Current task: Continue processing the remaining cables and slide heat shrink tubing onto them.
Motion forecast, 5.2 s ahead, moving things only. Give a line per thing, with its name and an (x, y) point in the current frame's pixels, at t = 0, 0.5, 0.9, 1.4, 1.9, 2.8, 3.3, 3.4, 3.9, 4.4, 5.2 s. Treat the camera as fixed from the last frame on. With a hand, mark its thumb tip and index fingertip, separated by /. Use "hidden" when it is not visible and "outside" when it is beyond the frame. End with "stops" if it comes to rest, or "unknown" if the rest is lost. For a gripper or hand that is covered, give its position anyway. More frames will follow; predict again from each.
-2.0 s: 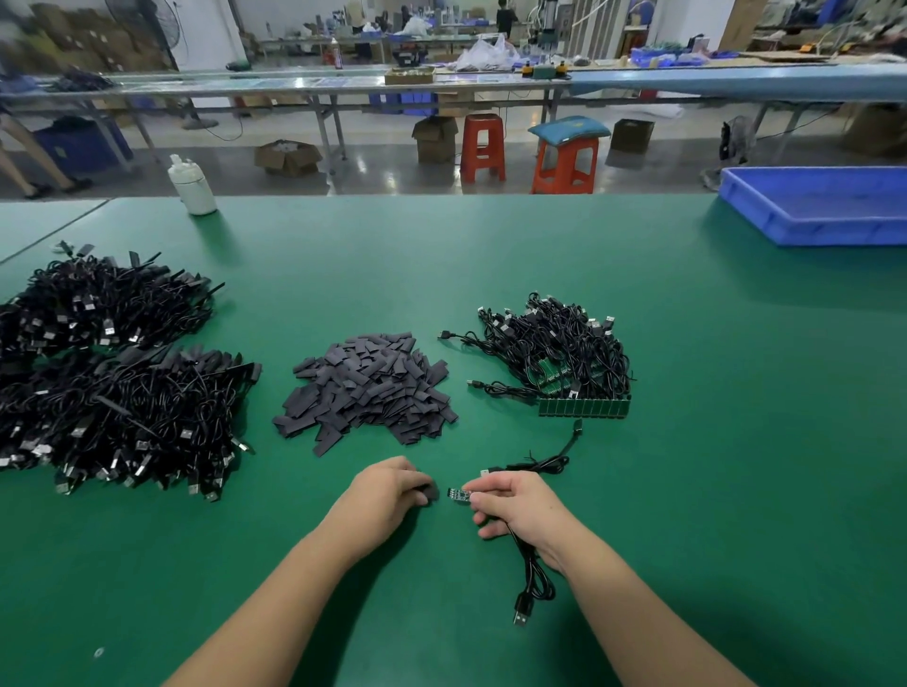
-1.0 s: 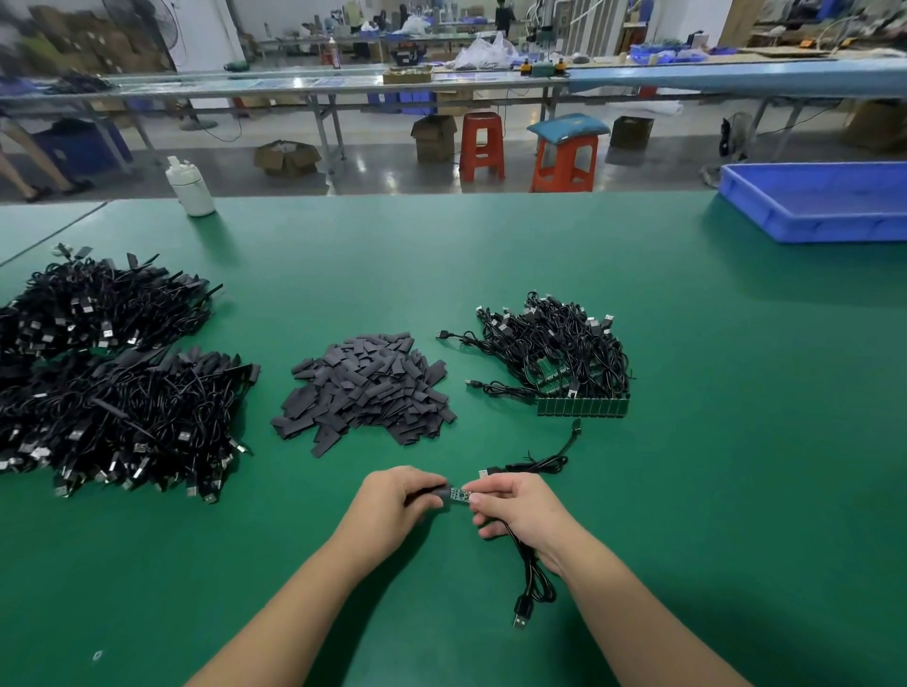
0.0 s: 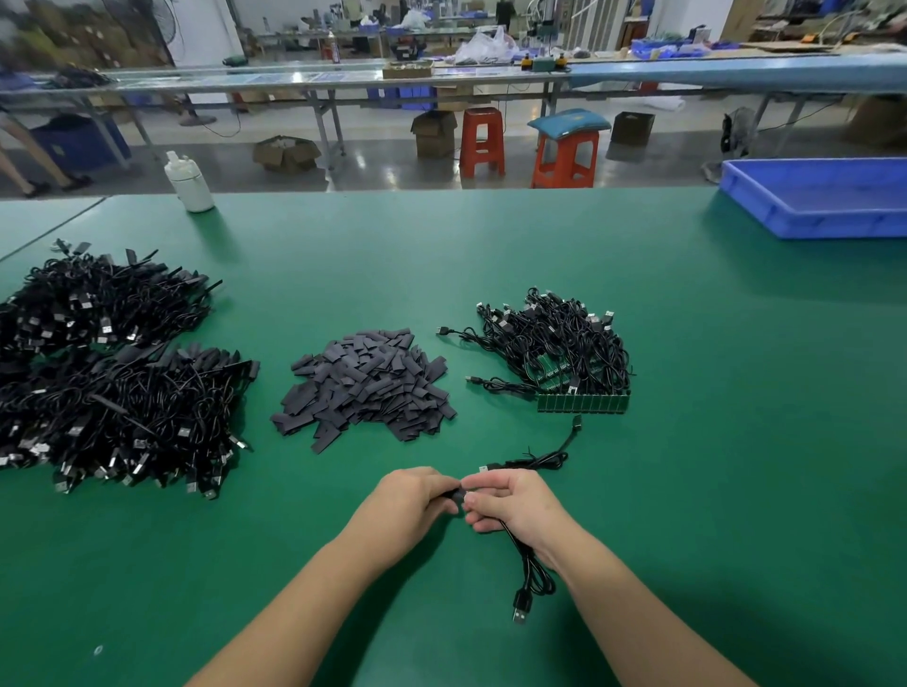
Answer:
black USB cable with circuit board: (531, 564) (534, 567) (533, 569) (477, 485) (189, 409) hidden hidden hidden hidden hidden hidden
dark heat shrink sleeve: (456, 494) (465, 499) (469, 492) (484, 400) hidden hidden hidden hidden hidden hidden hidden
black USB cable with circuit board: (546, 460) (546, 460) (546, 460) (546, 460) (529, 478) (547, 556) (543, 550) (536, 551) (537, 558) stops
dark heat shrink sleeve: hidden hidden hidden hidden hidden (331, 436) (347, 441) (366, 442) (419, 472) (459, 479) (463, 477)
left hand: (455, 495)/(467, 481) (459, 499)/(472, 491) (453, 498)/(471, 475) (478, 490)/(487, 498) (195, 405)/(190, 405) (337, 444)/(327, 437) (342, 443)/(337, 447) (363, 444)/(358, 448) (420, 474)/(422, 461) (458, 484)/(465, 473) (466, 485)/(469, 468)
right hand: (465, 502)/(461, 486) (475, 501)/(465, 481) (475, 496)/(457, 476) (481, 423)/(473, 414) (547, 455)/(557, 469) (507, 466)/(488, 461) (504, 478)/(497, 469) (502, 477)/(493, 471) (501, 493)/(489, 473) (496, 478)/(486, 476) (499, 479)/(492, 475)

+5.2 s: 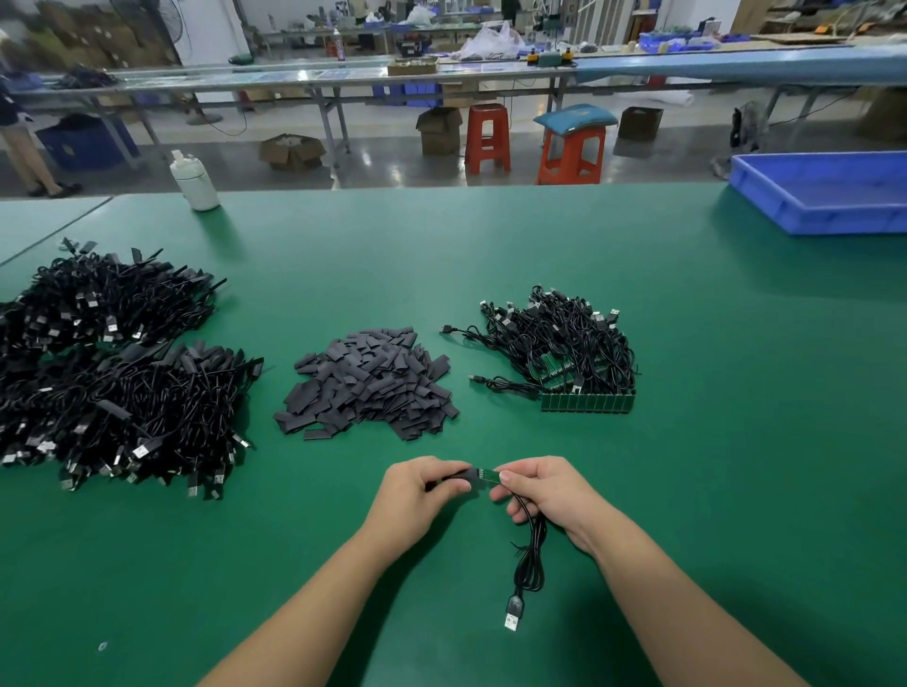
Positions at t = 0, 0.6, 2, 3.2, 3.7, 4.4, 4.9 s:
black USB cable with circuit board: (530, 559) (532, 562) (534, 560) (447, 459) (147, 371) hidden hidden
dark heat shrink sleeve: (465, 476) (479, 483) (485, 491) (474, 381) hidden hidden hidden
heap of sleeved black USB cables: (129, 412) (129, 412) (129, 412) (129, 412) (129, 412) (118, 403) (107, 395)
left hand: (467, 484)/(471, 467) (479, 486)/(486, 477) (484, 490)/(490, 482) (442, 452)/(457, 446) (149, 395)/(158, 377) (214, 431)/(223, 386) (199, 404)/(198, 373)
right hand: (501, 479)/(494, 475) (496, 484)/(489, 481) (494, 491)/(490, 493) (498, 421)/(497, 407) (543, 464)/(548, 448) stops

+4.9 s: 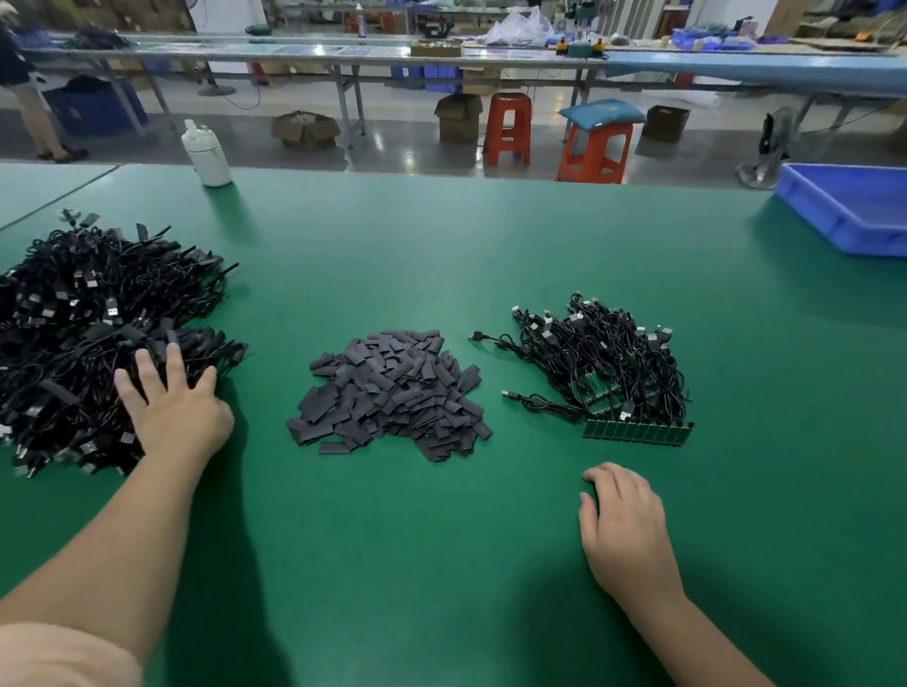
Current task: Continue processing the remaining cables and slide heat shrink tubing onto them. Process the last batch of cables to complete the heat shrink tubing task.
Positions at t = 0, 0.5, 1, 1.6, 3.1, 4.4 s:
circuit board strip with attached cables: (638, 408) (638, 408) (636, 407) (661, 324) (676, 539) (670, 532)
black USB cable with circuit board: hidden hidden hidden hidden (597, 550) (581, 523)
left hand: (204, 406)/(204, 370) (444, 446)/(416, 404) (444, 440)/(415, 406) (443, 443)/(414, 412) (595, 458)/(588, 494) (560, 455)/(562, 480)
right hand: (590, 505)/(589, 485) (587, 495)/(588, 473) (614, 426)/(623, 402) (640, 295)/(655, 249) (594, 450)/(613, 477) (602, 435)/(619, 454)

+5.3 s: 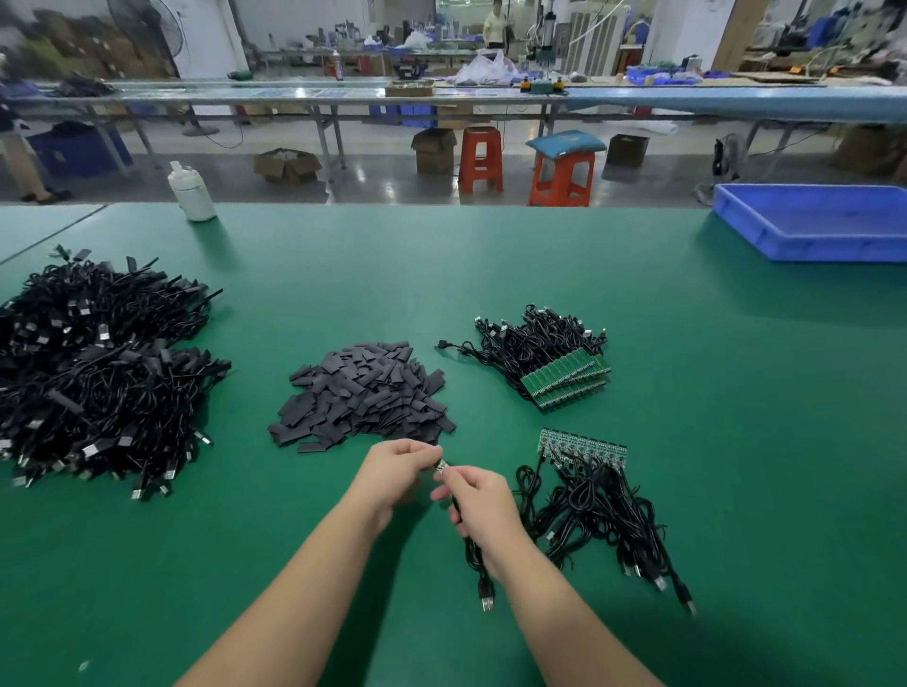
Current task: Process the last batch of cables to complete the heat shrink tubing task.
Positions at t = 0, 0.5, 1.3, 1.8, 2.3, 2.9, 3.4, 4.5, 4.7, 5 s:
black USB cable with circuit board: (475, 545) (485, 554) (489, 558) (493, 536) (493, 537) stops
dark heat shrink sleeve: hidden (312, 453) (377, 488) (409, 483) (411, 479) (415, 482) (423, 484) (435, 488) stops
left hand: (441, 449)/(439, 461) (312, 454)/(309, 455) (381, 495)/(378, 493) (403, 486)/(411, 490) (408, 487)/(417, 479) (415, 492)/(421, 474) (417, 489)/(428, 475) (433, 489)/(446, 475) stops
right hand: (442, 475)/(431, 483) (454, 485)/(444, 504) (446, 492)/(434, 492) (443, 483)/(430, 481) (447, 480)/(434, 481) (447, 483)/(433, 479) (447, 483)/(434, 483) (442, 490)/(431, 469) (442, 490)/(431, 474) (451, 491)/(432, 478)

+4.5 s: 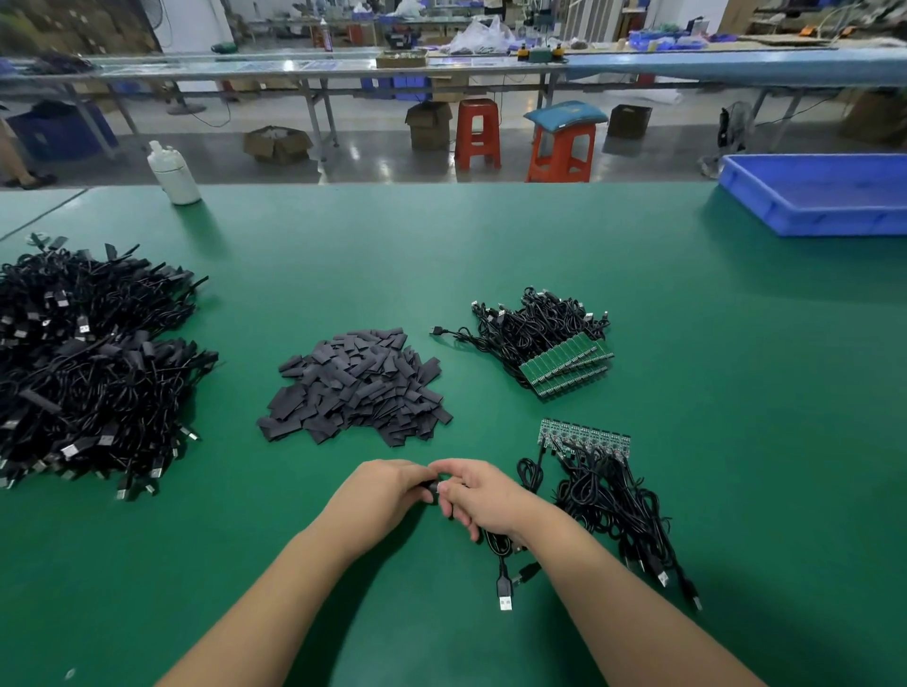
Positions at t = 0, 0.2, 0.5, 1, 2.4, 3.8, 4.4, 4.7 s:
circuit board strip with attached cables: (599, 490) (599, 490) (599, 490) (599, 490) (575, 498) (585, 497) (589, 500) (585, 492)
black USB cable with circuit board: (499, 543) (499, 543) (495, 541) (499, 545) (287, 410) (203, 426) stops
dark heat shrink sleeve: (431, 486) (431, 487) (431, 485) (442, 488) (314, 346) (215, 391) stops
black USB cable with circuit board: (530, 476) (530, 476) (530, 476) (530, 476) (530, 476) (520, 497) (504, 509) (475, 488)
left hand: (430, 485)/(443, 470) (429, 488)/(445, 475) (430, 486)/(439, 473) (439, 489)/(441, 478) (294, 413)/(297, 405) (526, 424)/(524, 452) (507, 428)/(510, 445) (461, 429)/(459, 441)
right hand: (439, 485)/(428, 462) (439, 484)/(428, 468) (449, 486)/(429, 472) (448, 484)/(427, 471) (539, 411)/(534, 395) (539, 410)/(532, 417) (555, 416)/(554, 403) (468, 429)/(454, 438)

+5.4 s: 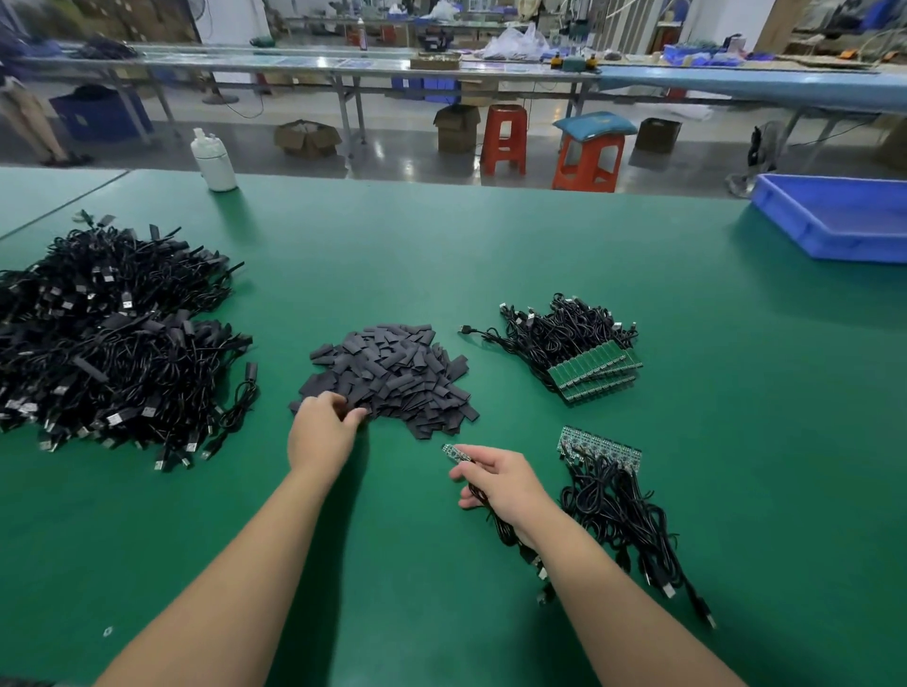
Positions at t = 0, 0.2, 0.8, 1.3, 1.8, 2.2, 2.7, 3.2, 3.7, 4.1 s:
dark heat shrink sleeve: (347, 409) (345, 411) (398, 462) (386, 461) (382, 464) (428, 474) stops
left hand: (362, 407)/(344, 406) (361, 412)/(342, 407) (403, 465)/(400, 457) (391, 469)/(374, 469) (380, 464)/(381, 458) (420, 478)/(430, 467) (428, 475)/(437, 468) (429, 479)/(437, 462) (425, 476)/(435, 458) (427, 477)/(437, 467)
right hand: (460, 468)/(456, 447) (463, 469)/(451, 461) (461, 474)/(445, 469) (460, 473)/(444, 471) (464, 474)/(449, 471) stops

